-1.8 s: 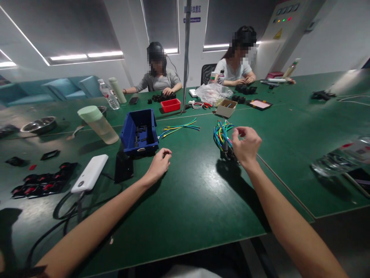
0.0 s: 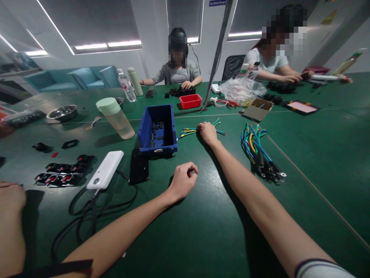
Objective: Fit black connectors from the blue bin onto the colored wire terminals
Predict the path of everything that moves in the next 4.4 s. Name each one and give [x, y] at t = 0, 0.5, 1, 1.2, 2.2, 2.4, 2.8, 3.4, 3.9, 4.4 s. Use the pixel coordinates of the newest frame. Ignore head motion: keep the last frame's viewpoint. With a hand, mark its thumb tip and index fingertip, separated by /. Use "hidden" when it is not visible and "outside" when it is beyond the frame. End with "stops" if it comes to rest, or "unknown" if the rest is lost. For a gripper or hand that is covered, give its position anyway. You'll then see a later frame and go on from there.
yellow-green wire with ring terminal: [193, 132] [193, 132] [199, 131] [201, 131] [233, 157] [232, 161] [234, 163] [238, 166] [241, 170] [241, 171]
black connector sleeve: [191, 171] [190, 169] [191, 169] [191, 169] [189, 164] [189, 163] [189, 163] [193, 165] stops
right hand: [201, 128]/[198, 130] [197, 130]/[196, 129] [191, 135]/[188, 134] [191, 131]/[188, 130] [206, 170]/[204, 168] [205, 174]/[202, 171] [208, 169]/[205, 167] [210, 170]/[208, 168] stops

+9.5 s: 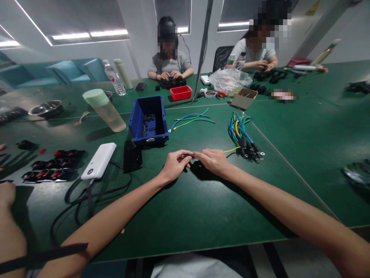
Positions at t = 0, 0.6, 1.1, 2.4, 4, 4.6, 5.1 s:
yellow-green wire with ring terminal: [220, 153] [221, 152] [225, 152] [211, 130] [253, 131] hidden hidden
black connector sleeve: [190, 155] [190, 155] [192, 157] [200, 155] hidden hidden hidden
left hand: [193, 158]/[194, 155] [191, 159]/[195, 155] [191, 159]/[192, 157] [202, 157]/[200, 156] [227, 143]/[228, 143] [187, 125]/[189, 125] [186, 124]/[186, 120]

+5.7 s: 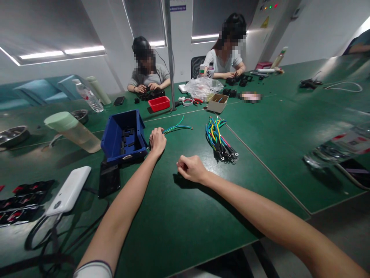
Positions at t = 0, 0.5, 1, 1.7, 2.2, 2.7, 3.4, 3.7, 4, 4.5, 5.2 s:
blue wire with ring terminal: [171, 128] [172, 128] [171, 130] [181, 129] [184, 135] [187, 131] [186, 134] stops
black connector sleeve: hidden hidden hidden hidden hidden hidden hidden hidden hidden [127, 140] [151, 160]
left hand: [163, 134]/[164, 132] [162, 130]/[163, 126] [156, 126]/[159, 122] [165, 130]/[173, 126] [169, 149]/[176, 148] [127, 139]/[131, 136] [132, 148]/[134, 144] unknown
right hand: [179, 167]/[180, 168] [179, 165]/[180, 165] [173, 163]/[174, 164] [169, 152]/[172, 133] [162, 151]/[162, 150] [170, 148]/[171, 141] [169, 151]/[173, 147] stops

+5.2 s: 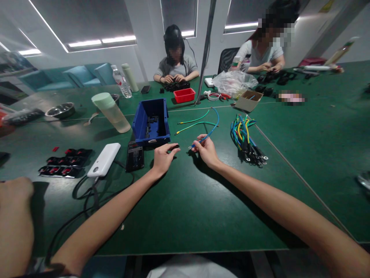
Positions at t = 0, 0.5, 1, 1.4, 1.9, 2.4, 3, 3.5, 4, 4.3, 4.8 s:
blue wire with ring terminal: [215, 127] [217, 133] [222, 133] [222, 137] [222, 137] [223, 141] [223, 140] [226, 140] [226, 141] stops
black connector sleeve: [176, 147] [178, 148] [182, 151] [184, 157] [185, 157] [187, 158] [189, 160] stops
left hand: [179, 149]/[179, 146] [179, 149]/[182, 148] [184, 154]/[185, 152] [188, 158]/[189, 157] [188, 158]/[189, 157] [189, 161]/[191, 159] [191, 162]/[192, 160] stops
right hand: [194, 142]/[198, 138] [196, 145]/[202, 143] [198, 147]/[204, 146] [197, 150]/[204, 149] [196, 151]/[203, 150] [199, 154]/[205, 153] [198, 155]/[205, 154] [198, 156]/[205, 155] [197, 157]/[205, 157] stops

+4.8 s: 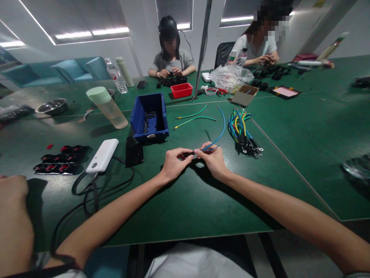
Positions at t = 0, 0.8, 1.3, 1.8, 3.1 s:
blue wire with ring terminal: [222, 134] [218, 137] [219, 137] [221, 136] [214, 133]

